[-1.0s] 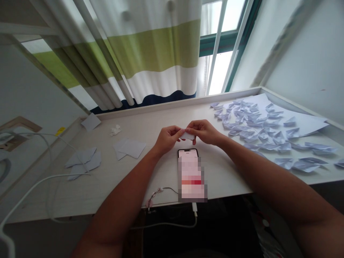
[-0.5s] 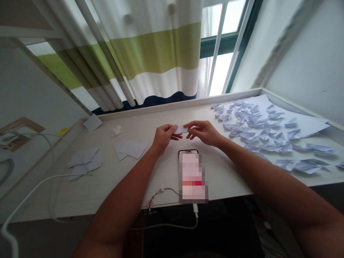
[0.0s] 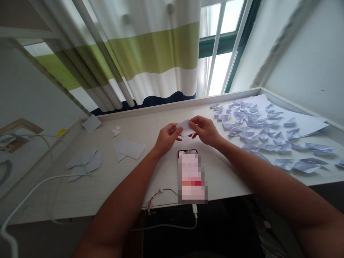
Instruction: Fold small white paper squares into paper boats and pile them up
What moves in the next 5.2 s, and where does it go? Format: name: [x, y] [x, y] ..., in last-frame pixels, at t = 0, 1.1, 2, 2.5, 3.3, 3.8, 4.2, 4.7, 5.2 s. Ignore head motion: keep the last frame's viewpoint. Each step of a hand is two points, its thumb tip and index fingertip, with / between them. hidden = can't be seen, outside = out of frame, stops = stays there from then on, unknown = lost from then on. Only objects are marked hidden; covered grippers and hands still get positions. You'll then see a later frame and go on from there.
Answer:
small folded white paper: [186, 128] [183, 131] [180, 132] [180, 133] [181, 135] [182, 137] [179, 135] [179, 134] [182, 136]
left hand: [185, 127]/[183, 127] [184, 132]/[182, 124] [182, 125]/[177, 129] [184, 128]/[182, 129] [185, 130]/[182, 134] [187, 131]/[182, 135] [184, 128]/[180, 133] [182, 127]/[183, 134] [188, 130]/[185, 134]
right hand: [187, 123]/[189, 125] [185, 129]/[185, 125] [183, 132]/[180, 130] [183, 134]/[179, 128] [183, 133]/[185, 135] [183, 129]/[185, 135] [184, 135]/[178, 129] [185, 138]/[179, 128] [184, 135]/[182, 130]

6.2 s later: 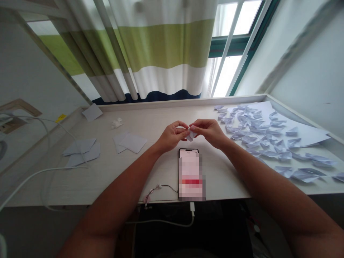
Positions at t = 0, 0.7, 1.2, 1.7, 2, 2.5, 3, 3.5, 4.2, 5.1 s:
small folded white paper: [191, 134] [189, 127] [189, 129] [188, 127] [187, 122] [192, 124] [192, 124] [191, 125] [191, 125] [187, 129]
left hand: [194, 132]/[188, 129] [188, 127]/[186, 128] [191, 127]/[188, 130] [189, 123]/[189, 126] [190, 127]/[184, 122] [194, 130]/[192, 128] [195, 132]/[192, 133] [195, 133]/[190, 135] [194, 132]/[189, 134] [188, 127]/[186, 124]
right hand: [189, 128]/[190, 129] [185, 130]/[191, 136] [186, 131]/[192, 136] [188, 128]/[186, 128] [186, 130]/[186, 127] [188, 129]/[192, 120] [188, 128]/[191, 120] [187, 129]/[191, 133] [191, 124]/[192, 133] [187, 132]/[185, 133]

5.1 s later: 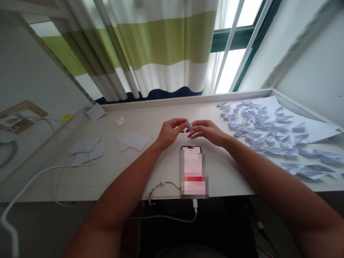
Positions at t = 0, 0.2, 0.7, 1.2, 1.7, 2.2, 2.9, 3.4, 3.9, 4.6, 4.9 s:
left hand: [190, 124]/[188, 121] [191, 126]/[188, 124] [189, 127]/[183, 126] [191, 125]/[186, 126] [189, 124]/[180, 121] [194, 130]/[190, 121] [193, 127]/[187, 119] [195, 128]/[188, 123] [195, 133]/[191, 125] [190, 125]/[186, 123] [191, 127]/[185, 124]
right hand: [189, 129]/[187, 130] [187, 133]/[187, 130] [185, 132]/[192, 129] [188, 127]/[188, 127] [187, 131]/[186, 131] [190, 122]/[194, 126] [190, 124]/[191, 125] [189, 127]/[190, 130] [189, 124]/[194, 134] [192, 122]/[189, 124] [190, 125]/[190, 117]

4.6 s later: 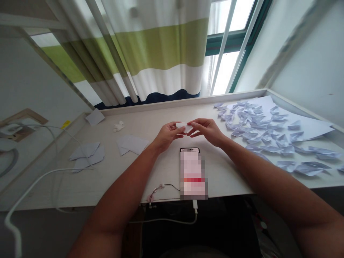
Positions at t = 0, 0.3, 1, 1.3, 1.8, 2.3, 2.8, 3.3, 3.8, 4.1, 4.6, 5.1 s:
left hand: [188, 127]/[184, 125] [189, 129]/[183, 126] [188, 129]/[185, 124] [190, 131]/[188, 132] [189, 128]/[185, 128] [190, 127]/[183, 127] [190, 126]/[183, 126] [190, 128]/[186, 123] [188, 125]/[185, 127] [189, 129]/[186, 130] [185, 123]/[180, 122] [187, 123]/[179, 125]

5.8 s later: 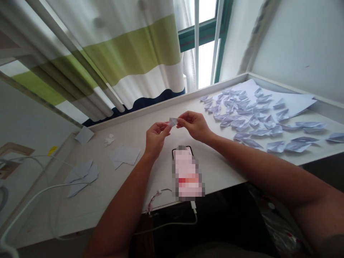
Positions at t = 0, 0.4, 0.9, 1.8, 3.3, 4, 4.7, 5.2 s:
left hand: [174, 125]/[168, 128] [177, 129]/[173, 129] [175, 128]/[174, 129] [171, 124]/[166, 125] [168, 124]/[165, 125] [167, 122]/[164, 124] [168, 127]/[169, 130] [170, 129]/[173, 130]
right hand: [176, 120]/[178, 121] [173, 122]/[178, 123] [174, 121]/[179, 122] [173, 121]/[178, 122] [170, 126]/[177, 127] [172, 125]/[177, 126] [173, 125]/[174, 124] [174, 125]/[173, 128]

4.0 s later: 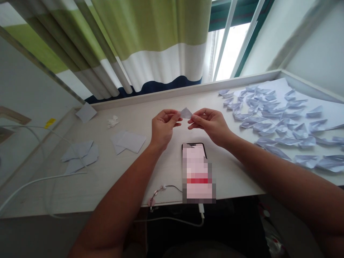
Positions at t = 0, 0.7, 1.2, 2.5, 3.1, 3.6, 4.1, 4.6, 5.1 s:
small folded white paper: [185, 113] [187, 113] [188, 118] [192, 122] [190, 122] stops
left hand: [183, 111]/[178, 113] [185, 117]/[184, 121] [186, 121]/[188, 122] [195, 127]/[189, 129] [191, 123]/[190, 116] [192, 119]/[186, 118] [196, 121]/[188, 118] [194, 122]/[187, 118] [193, 123]/[185, 110]
right hand: [190, 115]/[193, 118] [191, 116]/[191, 115] [192, 116]/[189, 120] [190, 123]/[194, 121] [188, 123]/[185, 115] [186, 121]/[189, 122] [188, 120]/[189, 121] [188, 118]/[189, 124] [191, 118]/[192, 121]

